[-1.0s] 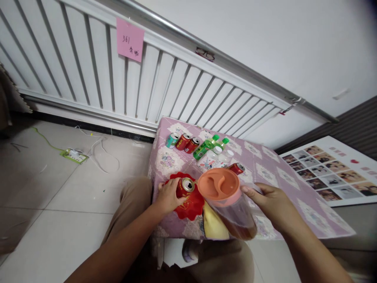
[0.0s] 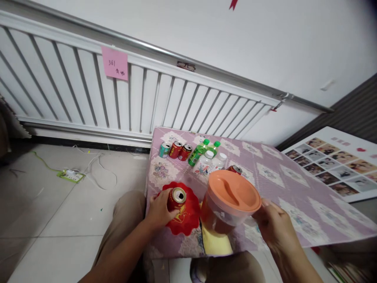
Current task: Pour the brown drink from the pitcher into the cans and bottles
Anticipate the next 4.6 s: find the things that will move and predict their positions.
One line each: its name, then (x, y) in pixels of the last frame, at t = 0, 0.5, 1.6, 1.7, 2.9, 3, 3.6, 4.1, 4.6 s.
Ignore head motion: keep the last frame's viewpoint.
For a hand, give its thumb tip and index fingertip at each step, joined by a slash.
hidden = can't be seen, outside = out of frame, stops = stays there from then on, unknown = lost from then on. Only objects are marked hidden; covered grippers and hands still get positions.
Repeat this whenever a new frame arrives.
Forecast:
clear pitcher with orange lid: (222, 193) (228, 181) (217, 175) stops
folded yellow cloth: (216, 241) (216, 241) (216, 241) (210, 230) (176, 189) (176, 188) (183, 192) (178, 191) (188, 185)

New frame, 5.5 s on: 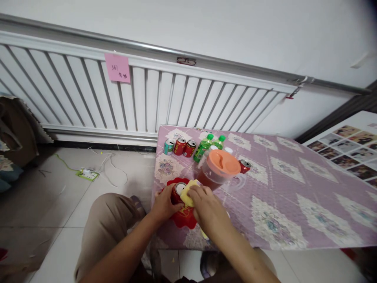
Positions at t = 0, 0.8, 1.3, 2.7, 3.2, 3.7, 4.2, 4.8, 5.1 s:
folded yellow cloth: (190, 193) (192, 193) (192, 208) (192, 214) (191, 213) (192, 211) (191, 210) (192, 207) (191, 213)
left hand: (181, 205)/(178, 185) (180, 205)/(178, 185) (181, 204)/(178, 185) (182, 200)/(178, 178) (181, 198)/(182, 182) (176, 197)/(183, 179) (178, 197)/(178, 175) (180, 197)/(176, 178) (180, 197)/(178, 179)
right hand: (197, 201)/(188, 195) (195, 192)/(190, 186) (198, 204)/(191, 191) (193, 210)/(188, 198) (193, 209)/(188, 197) (195, 208)/(190, 195) (193, 206)/(188, 195) (193, 203)/(189, 193) (192, 210)/(186, 199)

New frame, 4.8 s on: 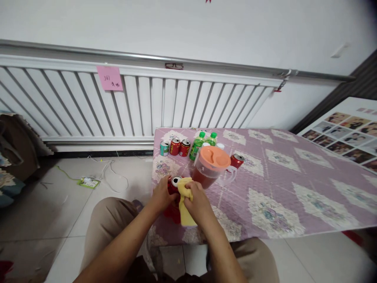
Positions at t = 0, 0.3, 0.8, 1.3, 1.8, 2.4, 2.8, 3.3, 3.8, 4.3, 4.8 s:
red can with gold lettering: (174, 185) (175, 185) (176, 187) (178, 188) (182, 193) (189, 186) (183, 181) (186, 192) (203, 206) (227, 211) (261, 195)
folded yellow cloth: (186, 201) (185, 206) (197, 218) (198, 216) (192, 210) (188, 219) (195, 237) (206, 216) (210, 221) stops
left hand: (177, 195)/(172, 177) (177, 194)/(174, 177) (177, 193)/(176, 170) (177, 195)/(182, 177) (181, 199)/(188, 179) (187, 191)/(188, 169) (184, 186)/(183, 164) (184, 195)/(186, 174) (197, 214)/(206, 190) (214, 219)/(213, 188) (161, 192)/(157, 185)
right hand: (189, 198)/(184, 189) (188, 204)/(181, 195) (201, 213)/(196, 201) (205, 210)/(203, 199) (198, 205)/(198, 193) (196, 203)/(191, 193) (203, 222)/(197, 210) (206, 213)/(207, 200) (191, 221)/(201, 194) (212, 220)/(222, 199) (247, 197)/(256, 192)

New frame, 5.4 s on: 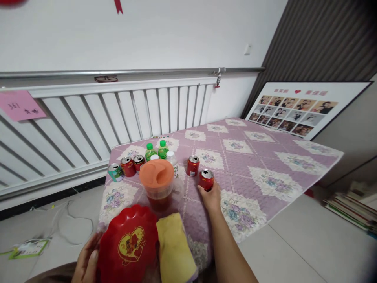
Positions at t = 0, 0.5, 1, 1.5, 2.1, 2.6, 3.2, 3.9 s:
red can with gold lettering: (206, 180) (207, 167) (205, 161) (202, 163) stops
folded yellow cloth: (176, 248) (176, 248) (176, 248) (176, 248) outside outside outside outside
right hand: (199, 185)/(208, 177) (201, 173)/(209, 165) (199, 168)/(210, 159) (195, 207)/(196, 202) outside/(161, 282) outside/(153, 272) outside/(147, 255) outside/(122, 281)

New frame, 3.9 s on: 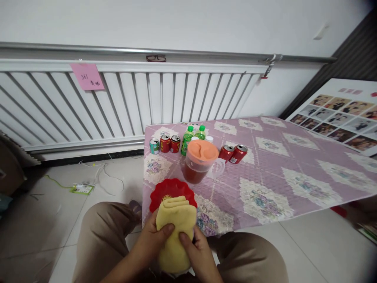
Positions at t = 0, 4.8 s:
folded yellow cloth: (176, 233) (213, 228)
left hand: (174, 224)/(173, 207) (149, 270)/(154, 244)
right hand: (181, 231)/(177, 219) (224, 228)/(217, 219)

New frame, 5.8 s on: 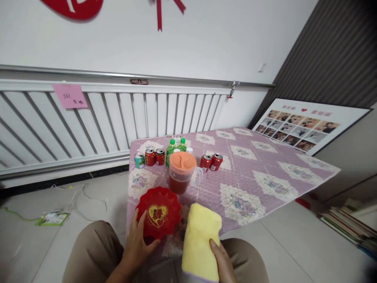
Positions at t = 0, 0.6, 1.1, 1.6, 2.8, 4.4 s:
folded yellow cloth: (201, 242) (201, 223) (205, 215) (229, 210) (233, 208) (240, 212)
left hand: (154, 235)/(146, 211) (148, 231)/(143, 215) (144, 233)/(141, 216) unknown
right hand: (208, 237)/(202, 232) (202, 216)/(200, 213) (209, 208)/(203, 207) (236, 209)/(229, 207) (239, 209)/(234, 206) (247, 215)/(241, 210)

